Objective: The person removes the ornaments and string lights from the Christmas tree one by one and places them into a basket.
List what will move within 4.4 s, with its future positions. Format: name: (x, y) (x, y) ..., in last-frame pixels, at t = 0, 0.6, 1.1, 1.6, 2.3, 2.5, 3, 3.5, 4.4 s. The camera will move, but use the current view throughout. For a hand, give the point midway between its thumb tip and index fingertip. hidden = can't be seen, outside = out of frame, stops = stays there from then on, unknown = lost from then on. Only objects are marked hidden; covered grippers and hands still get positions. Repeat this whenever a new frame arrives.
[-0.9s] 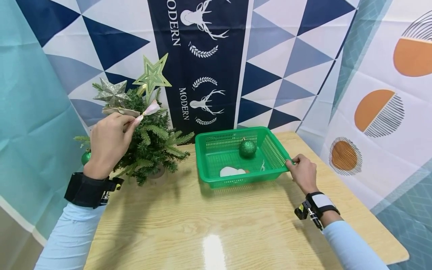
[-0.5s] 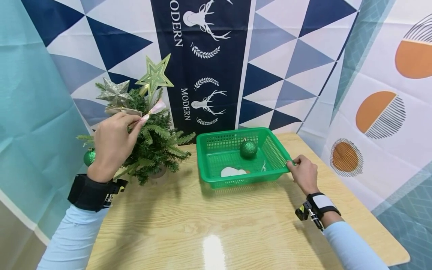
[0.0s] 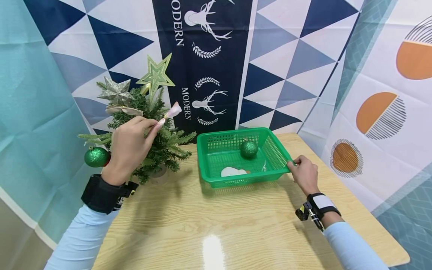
pale pink ribbon bow: (168, 116) (189, 129) (201, 138) (214, 144) (222, 152) (222, 152) (223, 152) (225, 154) (224, 165)
left hand: (166, 125) (187, 137) (200, 146) (214, 152) (223, 159) stops

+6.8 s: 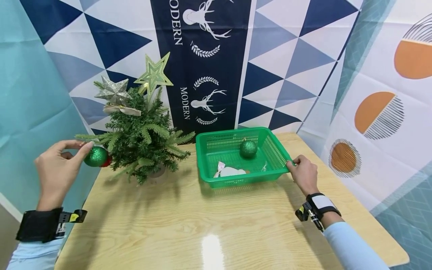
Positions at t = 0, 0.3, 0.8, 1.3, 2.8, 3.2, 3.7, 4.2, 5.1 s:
green glitter ball ornament: (96, 156) (96, 156) (86, 152) (78, 147) (122, 162) (141, 165) (164, 169) (179, 166) (201, 164)
left hand: (93, 145) (92, 142) (79, 133) (63, 123) (115, 140) (138, 145) (166, 150) (184, 148) (207, 148)

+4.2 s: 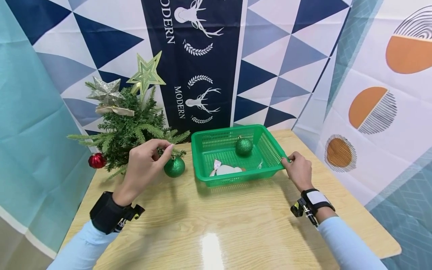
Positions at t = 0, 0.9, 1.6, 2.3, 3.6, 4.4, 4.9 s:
green glitter ball ornament: (174, 166) (196, 163) (204, 163) (210, 163) (215, 162) (214, 161) (210, 164)
left hand: (178, 148) (202, 146) (211, 146) (218, 148) (224, 147) (222, 150) (219, 154)

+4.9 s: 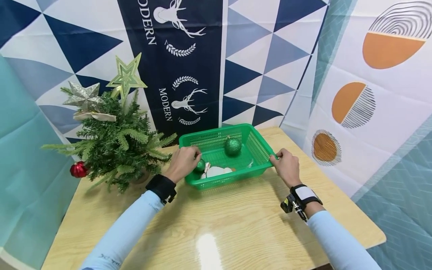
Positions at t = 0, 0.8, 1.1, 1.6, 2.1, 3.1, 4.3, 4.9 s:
red ribbed ball ornament: (79, 170) (79, 170) (79, 170) (79, 170) (79, 169) (69, 158) (55, 182) (68, 185)
left hand: (207, 156) (56, 166) (71, 159) (79, 159) (76, 159) (54, 145) (36, 162) (49, 162)

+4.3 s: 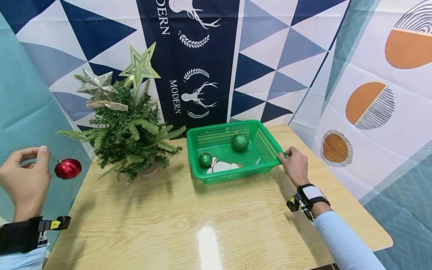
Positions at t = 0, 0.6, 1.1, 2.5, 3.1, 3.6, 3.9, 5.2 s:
red ribbed ball ornament: (68, 169) (81, 172) (89, 171) (135, 178) (179, 187) (187, 184) (191, 186) hidden
left hand: (49, 149) (63, 149) (80, 150) (134, 162) (179, 171) (190, 171) (193, 169) unknown

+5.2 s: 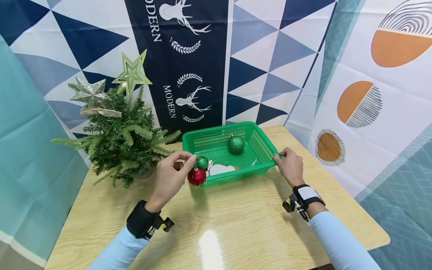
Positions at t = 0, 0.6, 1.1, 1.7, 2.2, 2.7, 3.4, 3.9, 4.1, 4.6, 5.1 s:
red ribbed ball ornament: hidden hidden (206, 166) (212, 165) (215, 166) (217, 165) (220, 165) (207, 173) stops
beige ribbon bow: (101, 112) (101, 112) (101, 112) (101, 112) (101, 112) (101, 112) (101, 112) (101, 112) (101, 112) (107, 113) (110, 114)

